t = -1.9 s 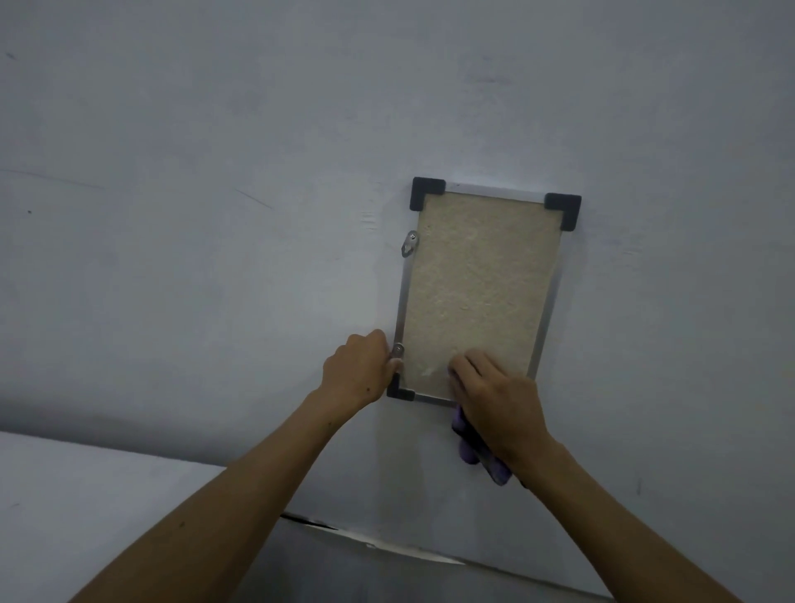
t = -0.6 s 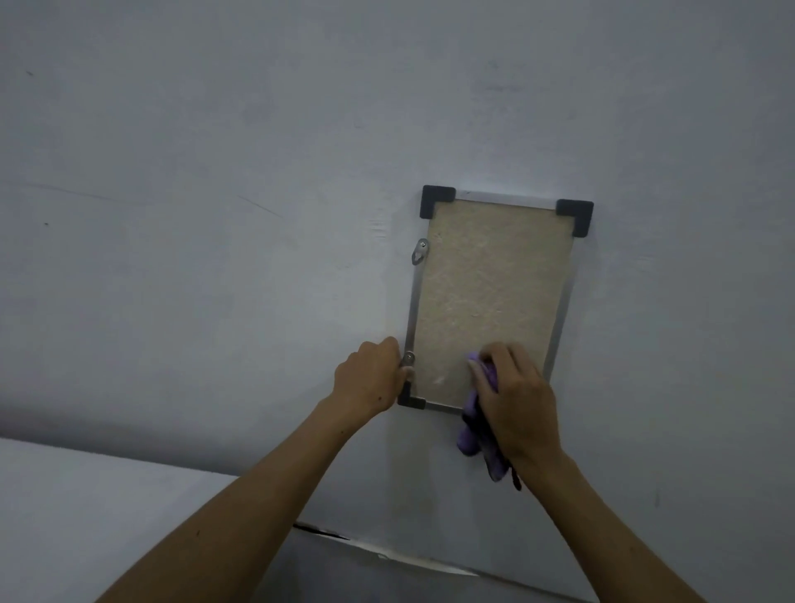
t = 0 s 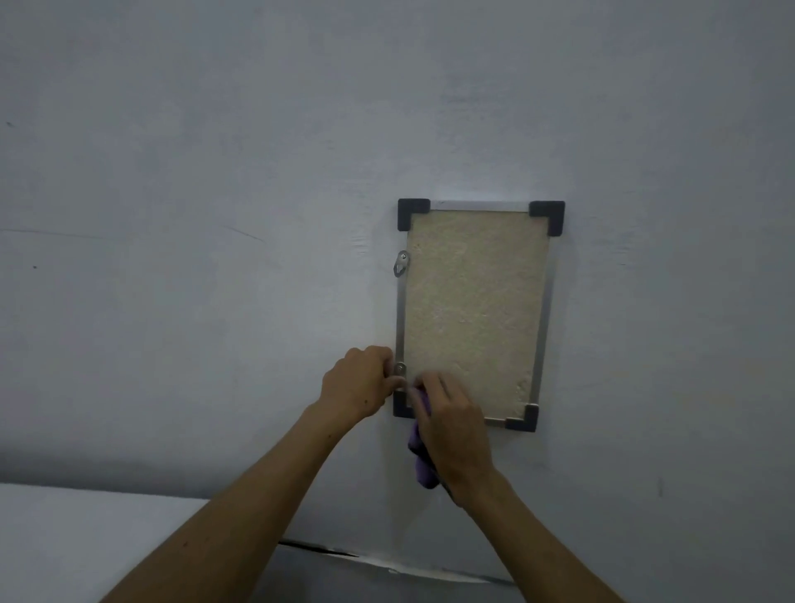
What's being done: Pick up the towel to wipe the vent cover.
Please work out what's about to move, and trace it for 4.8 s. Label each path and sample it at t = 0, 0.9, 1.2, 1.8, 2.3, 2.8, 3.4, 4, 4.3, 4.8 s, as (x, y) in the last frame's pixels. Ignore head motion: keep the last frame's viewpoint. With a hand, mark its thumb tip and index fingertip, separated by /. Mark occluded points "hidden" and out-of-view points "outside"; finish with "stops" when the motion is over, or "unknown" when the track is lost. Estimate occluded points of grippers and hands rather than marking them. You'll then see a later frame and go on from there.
purple towel: (424, 448) (408, 427) (421, 414) (413, 474) (418, 452) (417, 480) (439, 439) (439, 455) (444, 424) (440, 417)
right hand: (414, 393)/(417, 391) (399, 404)/(399, 387) (412, 378)/(415, 365) (400, 424)/(398, 412) (411, 392)/(411, 388) (404, 449)/(403, 434) (426, 384)/(428, 381) (433, 419)/(423, 408) (435, 376)/(438, 369) (436, 366)/(438, 358)

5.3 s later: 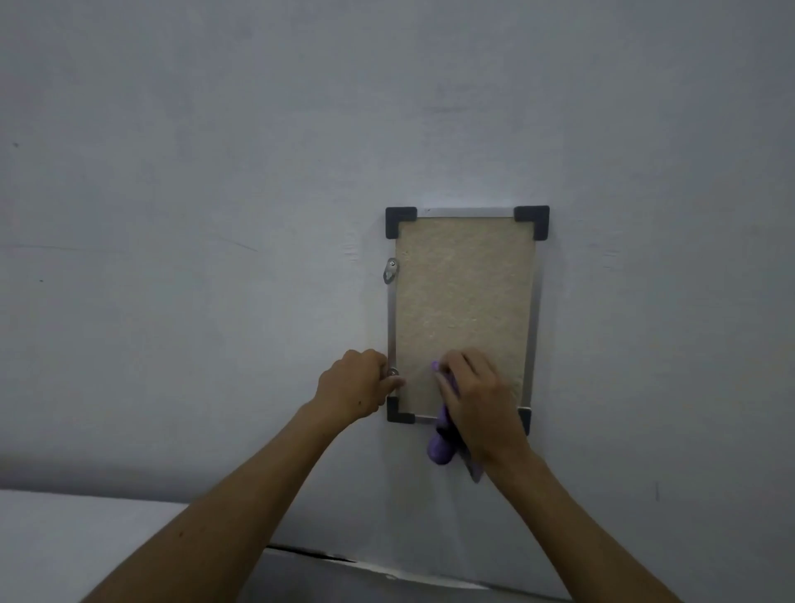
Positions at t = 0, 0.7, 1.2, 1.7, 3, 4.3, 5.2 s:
purple towel: (446, 431) (453, 488) (465, 466) (483, 485) (472, 459) (462, 456) (445, 464)
right hand: (439, 375)/(440, 375) (429, 428)/(427, 424) (448, 415)/(449, 413) (455, 428)/(457, 427) (453, 400)/(454, 404) (447, 406)/(447, 405) (433, 412)/(431, 409)

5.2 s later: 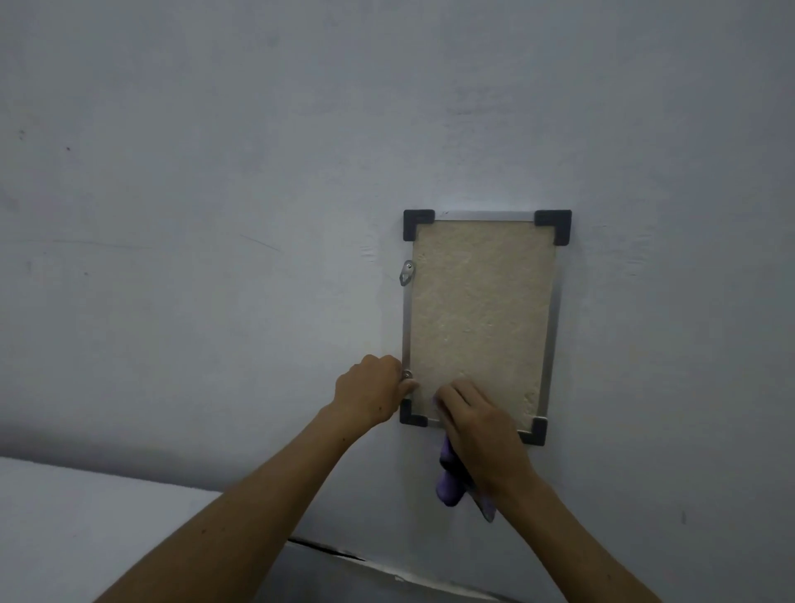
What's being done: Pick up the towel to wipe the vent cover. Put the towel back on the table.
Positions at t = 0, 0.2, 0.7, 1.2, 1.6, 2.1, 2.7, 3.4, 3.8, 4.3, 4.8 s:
purple towel: (453, 471) (454, 489) (471, 486) (478, 479) (488, 491) (507, 495) (488, 442) (368, 448) (279, 467) (156, 482) (185, 578)
left hand: (415, 378)/(393, 382) (414, 377)/(392, 383) (414, 377)/(392, 388) (415, 377)/(394, 386) (414, 378)/(395, 386) (400, 388)/(387, 395) (488, 392)/(480, 389) (383, 376)/(388, 404) (291, 409)/(292, 428) (172, 440)/(154, 445) (212, 556)/(209, 530)
right hand: (443, 418)/(442, 415) (432, 427)/(427, 418) (452, 432)/(452, 429) (464, 408)/(462, 409) (467, 408)/(468, 413) (477, 419)/(482, 421) (491, 369)/(495, 361) (386, 400)/(386, 387) (314, 416)/(309, 420) (201, 447)/(187, 446) (237, 522)/(220, 537)

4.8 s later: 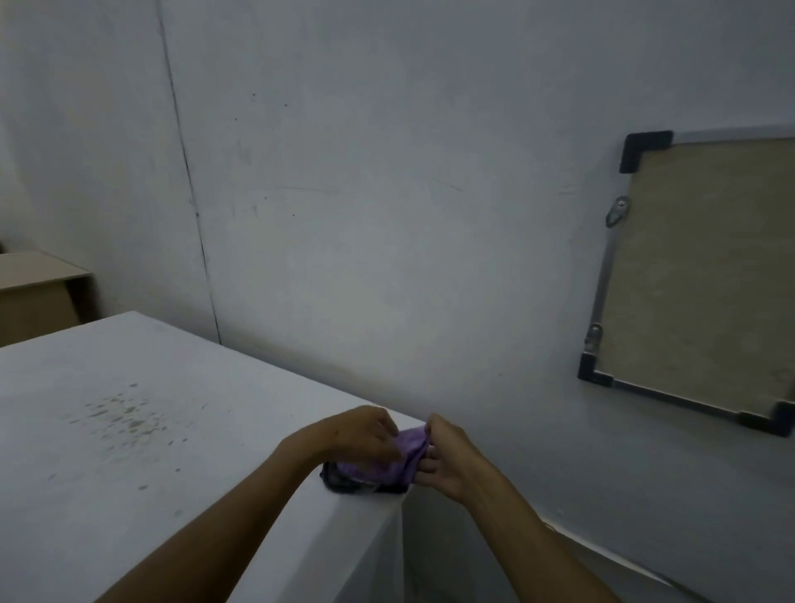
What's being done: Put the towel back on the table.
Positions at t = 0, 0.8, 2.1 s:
purple towel: (379, 466) (391, 446) (385, 428)
left hand: (400, 456)/(394, 435) (392, 451)/(397, 446) (379, 465)/(388, 432)
right hand: (416, 435)/(402, 442) (401, 440)/(418, 413) (413, 454)/(400, 419)

